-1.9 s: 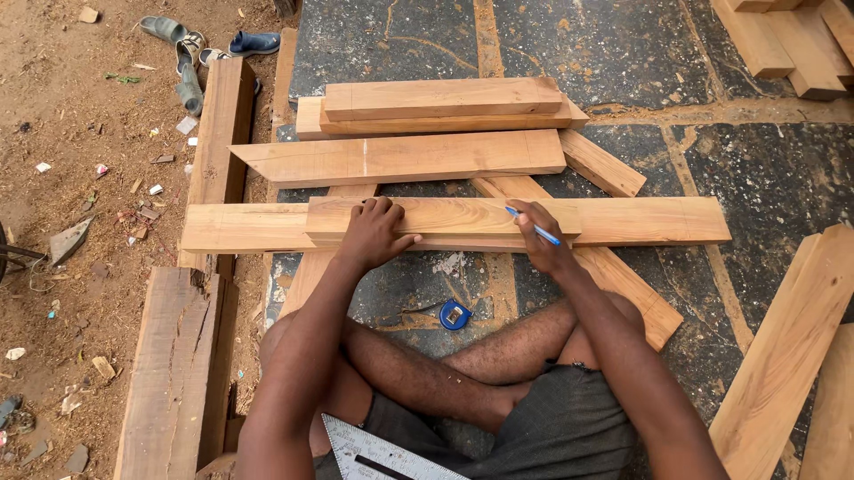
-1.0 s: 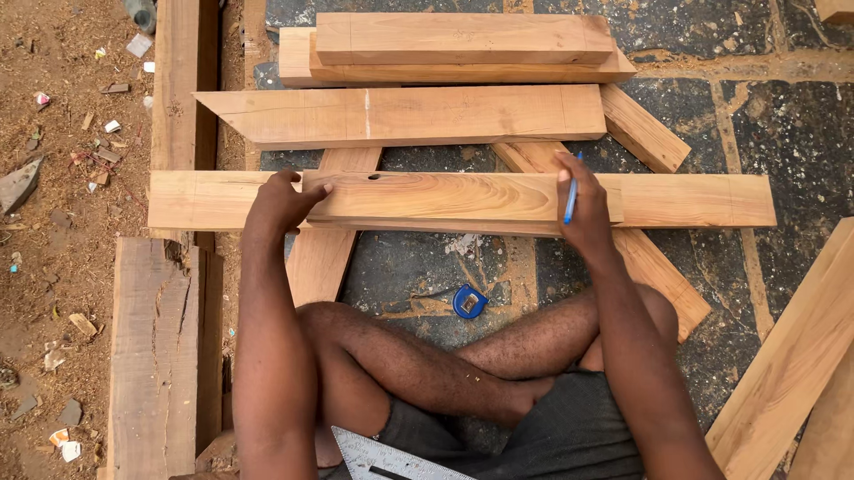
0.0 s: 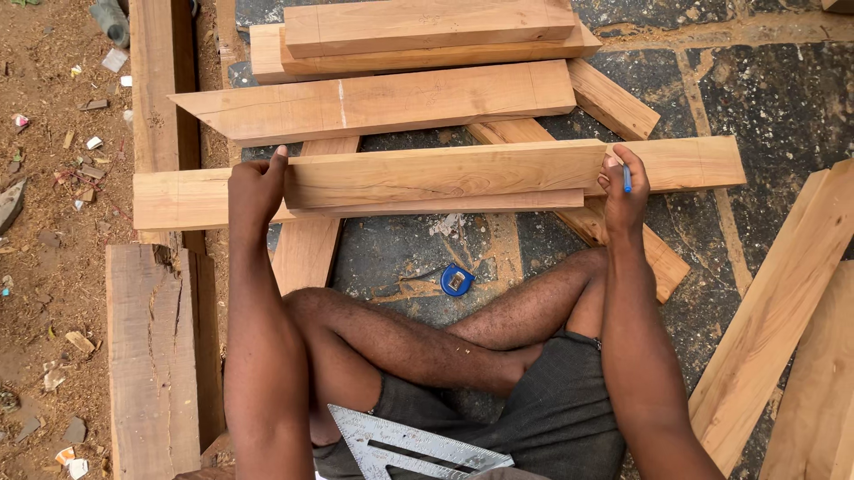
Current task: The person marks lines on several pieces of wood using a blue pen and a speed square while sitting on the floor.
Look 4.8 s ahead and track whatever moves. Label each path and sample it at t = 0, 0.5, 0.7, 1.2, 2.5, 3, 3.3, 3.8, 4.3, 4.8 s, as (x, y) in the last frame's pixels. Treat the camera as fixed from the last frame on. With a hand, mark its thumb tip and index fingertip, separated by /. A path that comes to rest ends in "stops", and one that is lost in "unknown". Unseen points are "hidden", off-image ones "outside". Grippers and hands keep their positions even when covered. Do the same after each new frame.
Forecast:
blue pen: (626, 176) (616, 179) (539, 176) (459, 166) (475, 161) (471, 158) (474, 155) (475, 153) (607, 186) (633, 186)
short wooden plank with dark knot hole: (447, 175) (431, 166) (435, 172) (432, 173) (427, 172) (425, 170) (425, 170) (428, 172) (437, 173) (444, 178)
left hand: (284, 148)/(280, 184) (299, 180)/(272, 196) (304, 180)/(270, 177) (306, 184)/(279, 173) (303, 184)/(274, 175) (302, 184)/(273, 175) (302, 184)/(274, 174) (306, 185)/(275, 173) (312, 186)/(287, 185) (311, 178)/(281, 176)
right hand: (611, 160)/(613, 147) (605, 157)/(607, 151) (514, 166)/(502, 156) (434, 180)/(435, 175) (448, 177)/(448, 173) (447, 172)/(446, 168) (449, 168)/(450, 165) (449, 167)/(448, 162) (598, 172)/(601, 159) (618, 161)/(611, 148)

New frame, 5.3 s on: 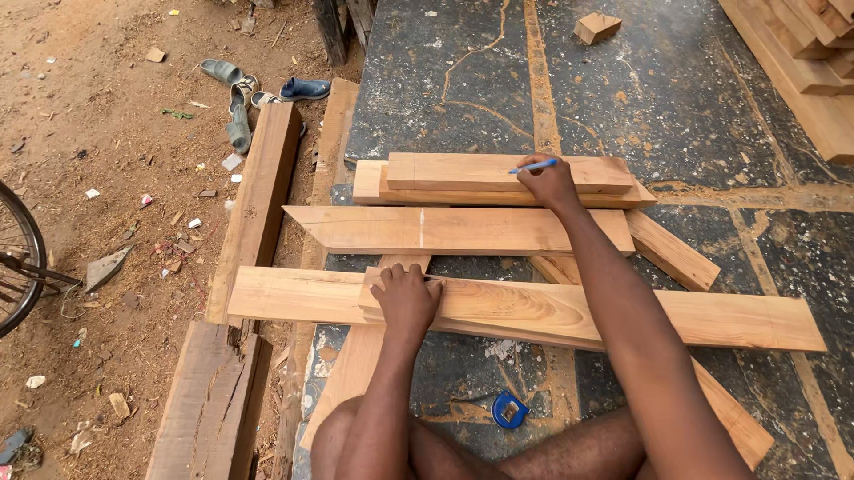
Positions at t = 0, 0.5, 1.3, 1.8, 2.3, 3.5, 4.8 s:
blue pen: (534, 167) (558, 142) (493, 213) (542, 144) (521, 191) (655, 337) (745, 345)
metal speed square: outside outside outside outside outside outside (517, 383)
short wooden plank with dark knot hole: (514, 304) (484, 290) (477, 288) (482, 290) (477, 292) (510, 311) (526, 313)
short reddish wooden plank: (508, 172) (508, 172) (495, 222) (492, 225) (499, 203) (543, 173) (543, 173)
left hand: (440, 286)/(416, 277) (440, 274)/(411, 275) (445, 271)/(414, 270) (445, 271)/(414, 272) (444, 271)/(413, 271) (367, 272)/(352, 288) (561, 365)/(552, 341)
right hand: (520, 174)/(521, 169) (544, 148)/(544, 147) (486, 252)/(482, 206) (528, 144)/(521, 145) (517, 226)/(509, 182) (628, 331)/(638, 321) (741, 335)/(728, 322)

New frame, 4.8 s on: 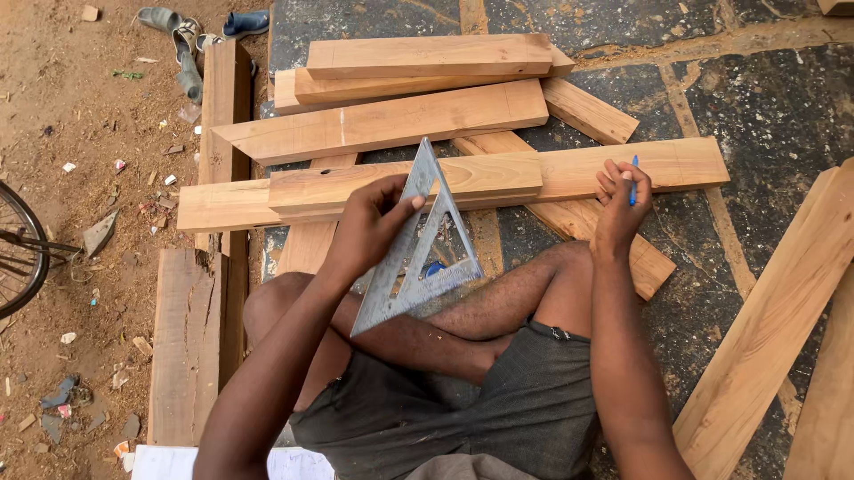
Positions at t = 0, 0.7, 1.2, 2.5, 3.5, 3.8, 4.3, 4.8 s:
blue pen: (634, 181) (634, 180) (625, 183) (530, 174) (516, 169) (531, 179) (523, 204) (560, 195)
metal speed square: (420, 247) (462, 162) (488, 192) (459, 170) (462, 168) (463, 169) (464, 167) (426, 147)
left hand: (419, 208)/(420, 193) (539, 162)/(550, 157) (444, 195)/(451, 191) (445, 200)/(426, 155) (443, 201)/(425, 155) (444, 201)/(426, 156) (444, 198)/(424, 154) (413, 189)/(413, 186)
right hand: (627, 172)/(620, 164) (625, 173)/(617, 168) (617, 174)/(609, 170) (528, 170)/(516, 163) (513, 161)/(502, 160) (526, 172)/(515, 172) (518, 193)/(508, 195) (551, 191)/(544, 181)

